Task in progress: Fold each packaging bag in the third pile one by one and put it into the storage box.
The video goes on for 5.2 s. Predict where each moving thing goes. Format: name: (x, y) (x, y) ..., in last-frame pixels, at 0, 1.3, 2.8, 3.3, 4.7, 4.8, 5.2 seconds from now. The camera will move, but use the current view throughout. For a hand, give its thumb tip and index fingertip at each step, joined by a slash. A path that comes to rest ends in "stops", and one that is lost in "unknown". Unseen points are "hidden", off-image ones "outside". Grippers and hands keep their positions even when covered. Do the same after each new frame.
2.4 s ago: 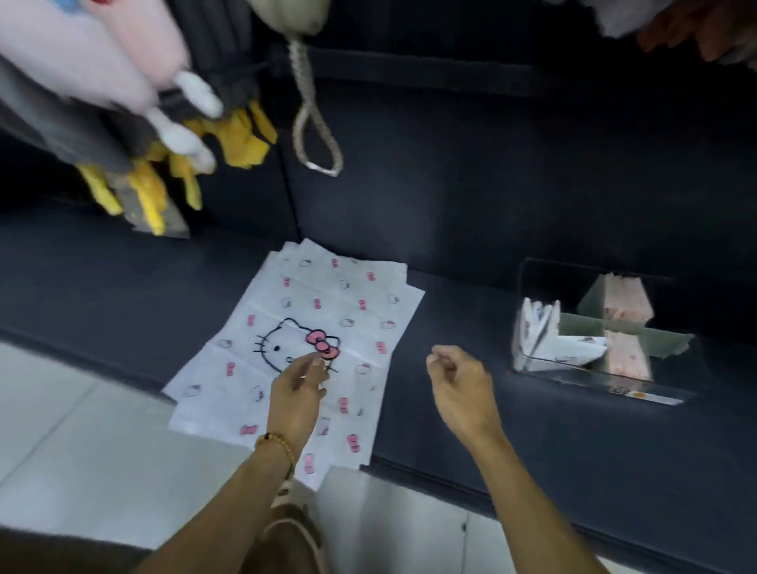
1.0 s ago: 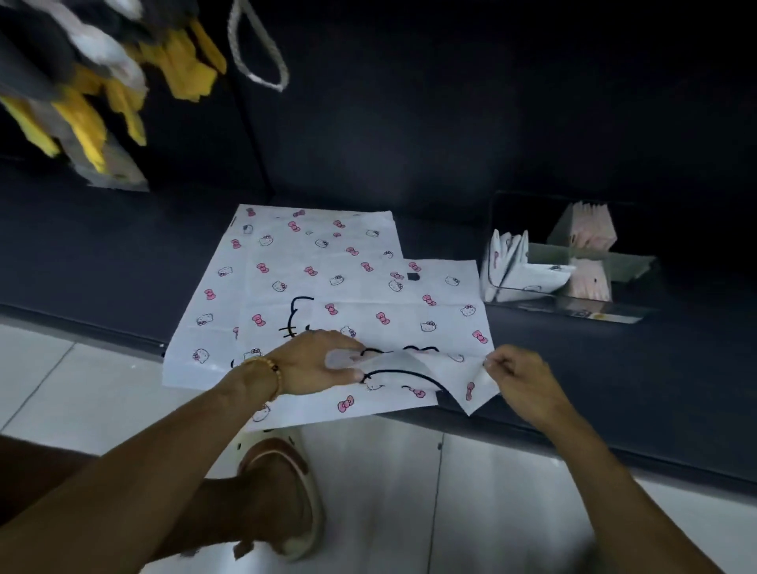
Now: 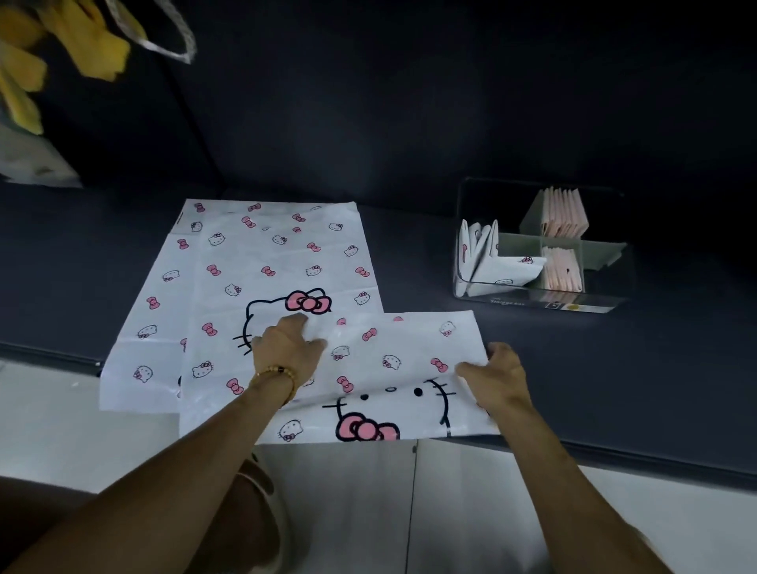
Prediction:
white Hello Kitty packaging bag: (384, 379) (486, 366) (497, 365) (504, 385) stops
left hand: (322, 337)/(303, 320) (452, 399)/(447, 356) (442, 371)/(441, 365) (425, 349)/(407, 342) (454, 388)/(458, 339) (454, 388)/(458, 339) (462, 407)/(447, 365)
right hand: (462, 365)/(470, 355) (487, 381)/(494, 355) (564, 391)/(591, 419) (600, 388)/(608, 409) (539, 396)/(549, 360) (545, 396)/(560, 360) (526, 407)/(531, 390)

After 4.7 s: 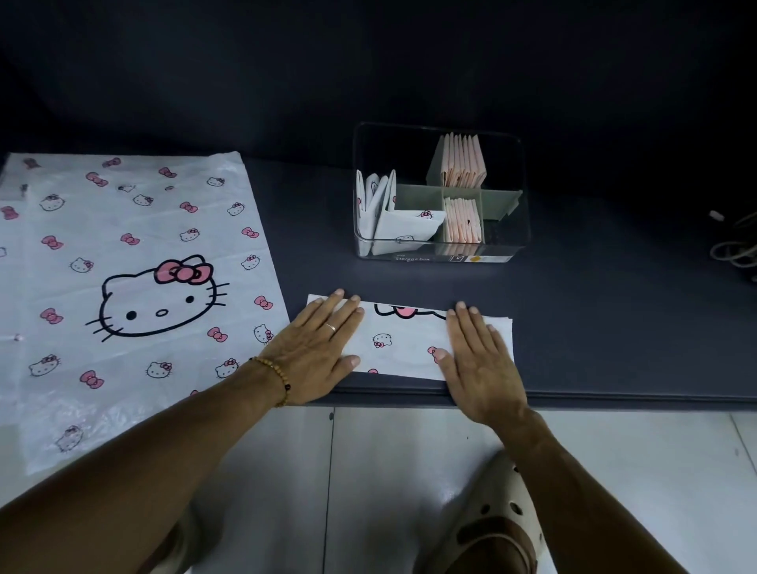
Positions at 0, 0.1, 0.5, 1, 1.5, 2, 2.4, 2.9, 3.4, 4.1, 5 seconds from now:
white Hello Kitty packaging bag: (408, 341) (408, 341) (408, 338) (406, 327) (380, 339) (383, 340) (381, 342) (365, 333) (372, 344) (353, 334) (359, 330)
left hand: (357, 353)/(361, 302) (358, 353)/(361, 302) (365, 371)/(351, 330) (358, 361)/(332, 382) (354, 355)/(338, 374) (373, 354)/(383, 317) (356, 350)/(349, 319) (396, 355)/(407, 315) (350, 343)/(348, 296) (334, 346)/(330, 344) (332, 337)/(329, 307)
right hand: (441, 350)/(453, 314) (447, 350)/(463, 313) (428, 363)/(434, 346) (400, 385)/(388, 371) (405, 350)/(415, 369) (408, 325)/(417, 335) (408, 363)/(422, 331) (401, 367)/(421, 326) (398, 380)/(416, 340) (376, 357)/(381, 362) (384, 338)/(386, 308)

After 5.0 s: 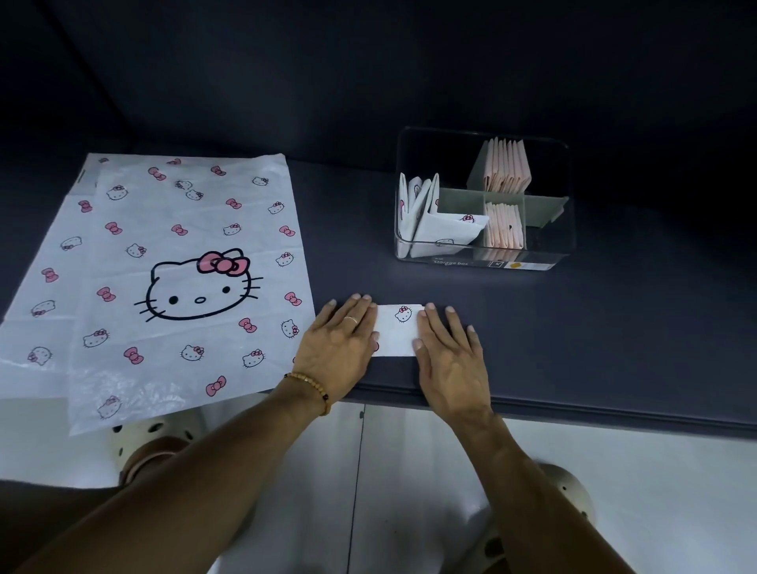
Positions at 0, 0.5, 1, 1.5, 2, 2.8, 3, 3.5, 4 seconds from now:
white Hello Kitty packaging bag: (394, 330) (401, 331) (389, 329) (421, 318) (491, 244) (431, 207) (433, 213) stops
white Hello Kitty packaging bag: (193, 285) (193, 285) (193, 285) (193, 285) (193, 285) (193, 285) (193, 285) (193, 285) (228, 291)
left hand: (368, 335)/(366, 306) (391, 325)/(404, 296) (377, 313)/(370, 286) (421, 312)/(411, 304) (432, 210)/(431, 198) (416, 209)/(413, 199) (378, 200)/(382, 193) (171, 330)/(163, 305) (193, 385)/(195, 338)
right hand: (420, 339)/(422, 310) (420, 340)/(422, 309) (419, 339)/(421, 309) (457, 311)/(443, 305) (532, 244)/(519, 248) (432, 201)/(426, 210) (451, 201)/(440, 202) (266, 358)/(272, 316) (309, 345)/(308, 360)

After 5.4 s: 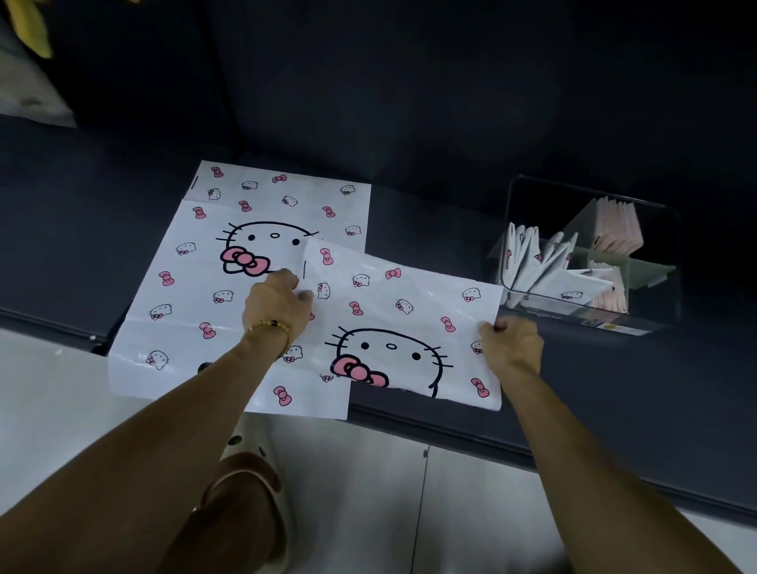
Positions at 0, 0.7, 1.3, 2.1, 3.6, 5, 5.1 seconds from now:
white Hello Kitty packaging bag: (396, 331) (402, 327) (390, 328) (386, 329) (451, 361) (460, 367) (457, 368)
left hand: (304, 288)/(291, 279) (369, 320)/(362, 267) (373, 330)/(378, 312) (365, 353)/(371, 332) (392, 332)/(400, 310) (423, 375)/(417, 315) (433, 382)/(419, 322)
right hand: (487, 323)/(484, 334) (363, 296)/(373, 271) (393, 315)/(409, 280) (421, 409)/(419, 389) (541, 372)/(549, 392) (525, 387)/(546, 356) (485, 402)/(490, 379)

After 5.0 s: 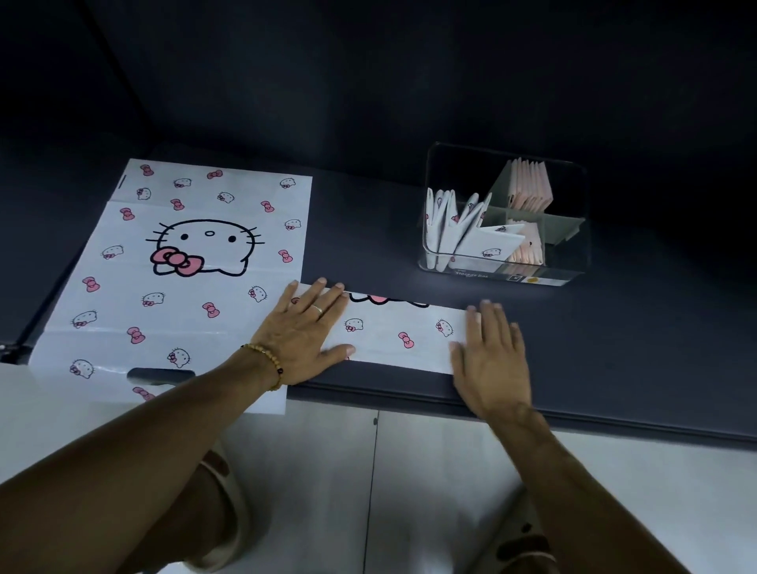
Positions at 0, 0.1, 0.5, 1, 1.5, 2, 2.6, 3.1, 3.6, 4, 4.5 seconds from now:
white Hello Kitty packaging bag: (396, 334) (393, 336) (417, 350) (434, 339) (440, 334) (440, 340) (428, 334) (437, 337) (408, 345) (400, 348) (407, 340)
left hand: (353, 343)/(346, 288) (362, 348)/(349, 295) (359, 409)/(386, 369) (411, 374)/(414, 363) (420, 343)/(399, 358) (426, 338)/(431, 308) (459, 355)/(477, 326) (442, 350)/(444, 302) (416, 391)/(397, 354) (379, 401)/(381, 339) (388, 320)/(373, 329)
right hand: (453, 343)/(471, 313) (413, 360)/(419, 339) (432, 395)/(431, 352) (453, 363)/(439, 371) (464, 340)/(471, 360) (475, 322)/(482, 312) (458, 372)/(480, 335) (453, 370)/(476, 334) (431, 400)/(437, 400) (408, 410)/(411, 356) (429, 329)/(435, 338)

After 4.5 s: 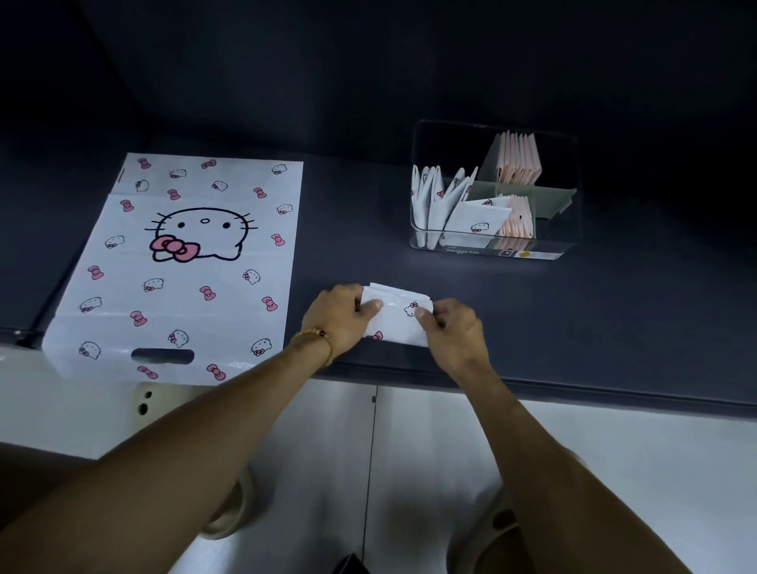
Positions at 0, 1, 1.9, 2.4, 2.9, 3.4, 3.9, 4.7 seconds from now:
white Hello Kitty packaging bag: (396, 316) (393, 308) (394, 317) (468, 270) (522, 213) (466, 194) (470, 200) (470, 200)
white Hello Kitty packaging bag: (184, 266) (184, 266) (184, 266) (184, 266) (184, 266) (184, 266) (184, 266) (221, 260)
left hand: (377, 298)/(364, 307) (422, 315)/(427, 284) (390, 311)/(381, 288) (472, 253)/(460, 248) (447, 188)/(438, 185) (442, 197)/(439, 200) (345, 200)/(352, 192) (156, 389)/(140, 327)
right hand: (418, 305)/(425, 314) (426, 327)/(434, 293) (424, 327)/(430, 294) (507, 267)/(496, 279) (557, 219)/(545, 221) (466, 191)/(470, 219) (454, 192)/(441, 192) (255, 325)/(261, 344)

